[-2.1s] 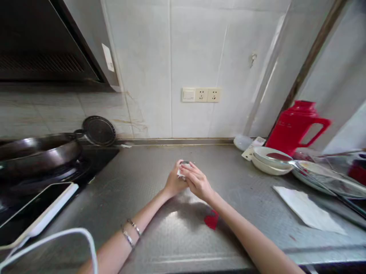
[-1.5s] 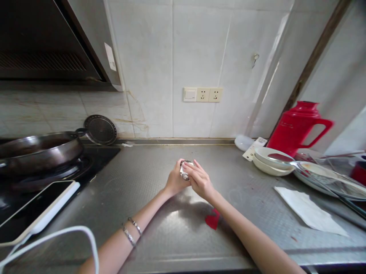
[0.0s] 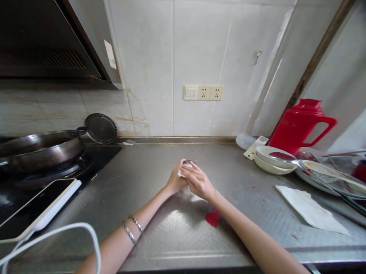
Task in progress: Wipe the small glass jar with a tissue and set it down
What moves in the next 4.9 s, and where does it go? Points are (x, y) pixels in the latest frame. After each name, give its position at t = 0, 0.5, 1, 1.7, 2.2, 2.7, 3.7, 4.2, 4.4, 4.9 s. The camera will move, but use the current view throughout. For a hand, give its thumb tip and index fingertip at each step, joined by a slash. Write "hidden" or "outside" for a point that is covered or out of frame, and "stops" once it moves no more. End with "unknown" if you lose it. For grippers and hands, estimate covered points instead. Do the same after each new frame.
small folded white tissue: (182, 171) (182, 172) (184, 168) (190, 160) (188, 163) (182, 170) (181, 172) (190, 156) (189, 156) (187, 158)
right hand: (189, 176)/(179, 173) (189, 176)/(179, 172) (191, 173)/(182, 168) (196, 166)/(189, 161) (192, 172)/(184, 167) (190, 175)/(180, 171) (188, 178)/(180, 173) (196, 161)/(189, 156) (190, 176)/(187, 155) (187, 181)/(187, 157)

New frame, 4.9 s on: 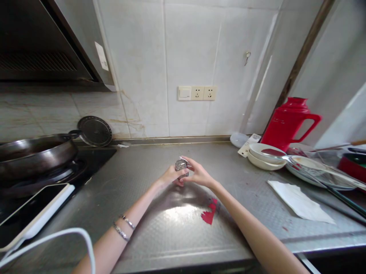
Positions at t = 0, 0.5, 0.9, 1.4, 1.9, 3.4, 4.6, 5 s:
small folded white tissue: (182, 158) (186, 158) (184, 158) (180, 161) (182, 161) (178, 169) (182, 162) (181, 165)
left hand: (189, 171)/(188, 168) (189, 178)/(179, 155) (188, 175)/(181, 160) (188, 177)/(182, 162) (189, 176)/(182, 161) (188, 180)/(186, 164) (190, 177)/(187, 163) (189, 176)/(187, 164)
right hand: (182, 180)/(181, 157) (182, 169)/(180, 158) (185, 164)/(182, 157) (187, 167)/(180, 162) (188, 167)/(181, 161) (184, 173)/(176, 171) (189, 168)/(182, 163) (187, 170)/(180, 165)

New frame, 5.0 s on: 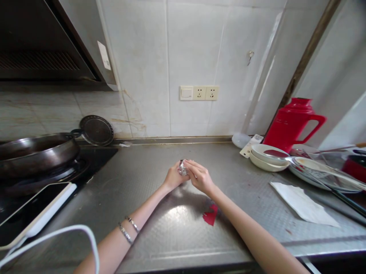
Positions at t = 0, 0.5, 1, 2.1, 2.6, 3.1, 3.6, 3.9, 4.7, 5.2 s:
small folded white tissue: (182, 165) (183, 164) (181, 165) (177, 173) (177, 172) (182, 164) (183, 163) (188, 157) stops
left hand: (191, 176)/(188, 164) (192, 175)/(188, 164) (191, 175)/(188, 165) (185, 174)/(183, 167) (186, 173)/(184, 167) (191, 172)/(189, 167) (190, 171)/(187, 165) (190, 171)/(188, 169) (193, 180)/(184, 157) (190, 177)/(183, 161)
right hand: (189, 170)/(182, 165) (190, 170)/(182, 164) (188, 172)/(181, 166) (182, 179)/(173, 175) (183, 178)/(174, 173) (188, 170)/(181, 164) (188, 170)/(181, 165) (191, 163)/(187, 157) (183, 170)/(183, 156) (186, 165)/(183, 158)

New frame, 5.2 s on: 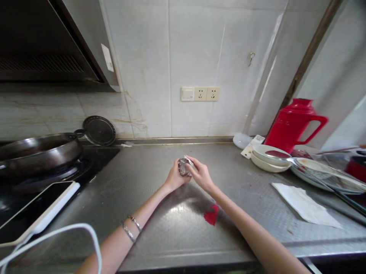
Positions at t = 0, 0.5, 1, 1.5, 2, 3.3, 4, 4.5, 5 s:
small folded white tissue: (188, 160) (187, 160) (189, 159) (186, 162) (181, 170) (188, 160) (188, 156) (189, 159) (185, 162)
left hand: (191, 177)/(184, 161) (192, 181)/(188, 161) (193, 180)/(187, 162) (194, 180)/(188, 161) (194, 176)/(188, 165) (195, 177)/(189, 167) (195, 173)/(189, 167) (193, 179)/(184, 159) (193, 179)/(186, 160)
right hand: (187, 165)/(185, 158) (189, 164)/(183, 160) (191, 161)/(186, 163) (190, 166)/(183, 162) (186, 175)/(178, 170) (193, 166)/(187, 160) (186, 168)/(184, 159) (186, 165)/(184, 163) (187, 168)/(183, 161)

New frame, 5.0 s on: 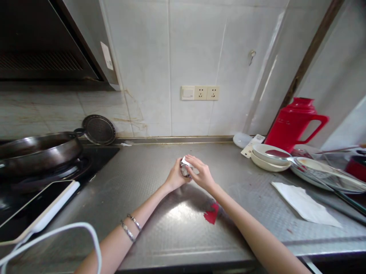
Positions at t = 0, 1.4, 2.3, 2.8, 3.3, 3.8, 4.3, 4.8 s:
small folded white tissue: (185, 161) (182, 164) (187, 161) (180, 170) (181, 169) (185, 161) (182, 166) (179, 168)
left hand: (193, 178)/(187, 159) (192, 178)/(187, 162) (194, 180)/(188, 161) (190, 178)/(185, 161) (192, 178)/(186, 163) (196, 174)/(189, 163) (190, 173)/(187, 164) (187, 173)/(183, 163)
right hand: (187, 168)/(183, 160) (188, 170)/(181, 166) (192, 165)/(185, 161) (185, 177)/(178, 173) (186, 175)/(179, 173) (190, 166)/(184, 161) (187, 174)/(180, 169) (185, 176)/(178, 171)

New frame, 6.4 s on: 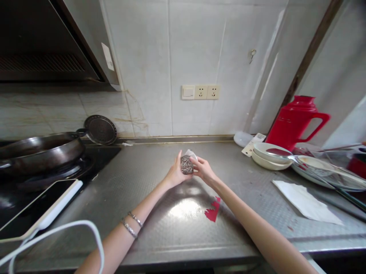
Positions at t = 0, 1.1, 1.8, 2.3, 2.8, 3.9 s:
small folded white tissue: (191, 155) (185, 160) (184, 166) (183, 163) (182, 164) (181, 167)
left hand: (194, 177)/(183, 152) (191, 175)/(185, 158) (193, 178)/(191, 161) (195, 175)/(189, 161) (194, 173)/(188, 163) (190, 172)/(187, 163)
right hand: (191, 158)/(188, 158) (188, 167)/(183, 162) (189, 167)/(182, 165) (188, 169)/(181, 166) (187, 170)/(181, 167) (186, 173)/(179, 169)

